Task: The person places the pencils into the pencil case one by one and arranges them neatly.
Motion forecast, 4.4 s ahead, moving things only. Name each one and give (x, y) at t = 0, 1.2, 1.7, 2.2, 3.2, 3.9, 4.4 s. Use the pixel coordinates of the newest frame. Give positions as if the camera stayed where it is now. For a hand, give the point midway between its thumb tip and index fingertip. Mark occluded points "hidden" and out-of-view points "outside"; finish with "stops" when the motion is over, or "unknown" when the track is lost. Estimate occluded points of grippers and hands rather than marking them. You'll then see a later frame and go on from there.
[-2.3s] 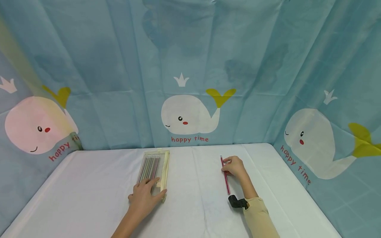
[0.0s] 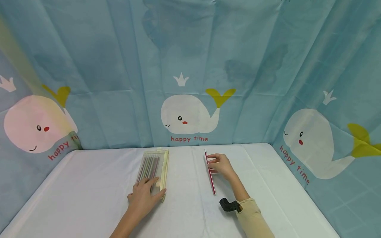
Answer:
red pencil: (210, 173) (195, 173) (190, 173) (184, 174) (175, 175) (172, 176) (167, 176)
right hand: (204, 163) (189, 164) (183, 164) (176, 165) (167, 167) (164, 166) (161, 165)

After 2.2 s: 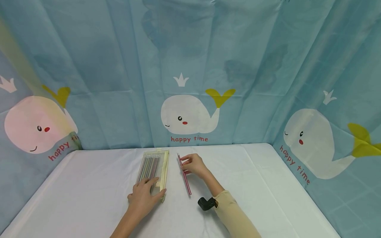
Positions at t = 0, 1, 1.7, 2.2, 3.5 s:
red pencil: (185, 175) (175, 175) (172, 176) (168, 176) hidden
right hand: (176, 166) (167, 167) (164, 166) (161, 166) (158, 166)

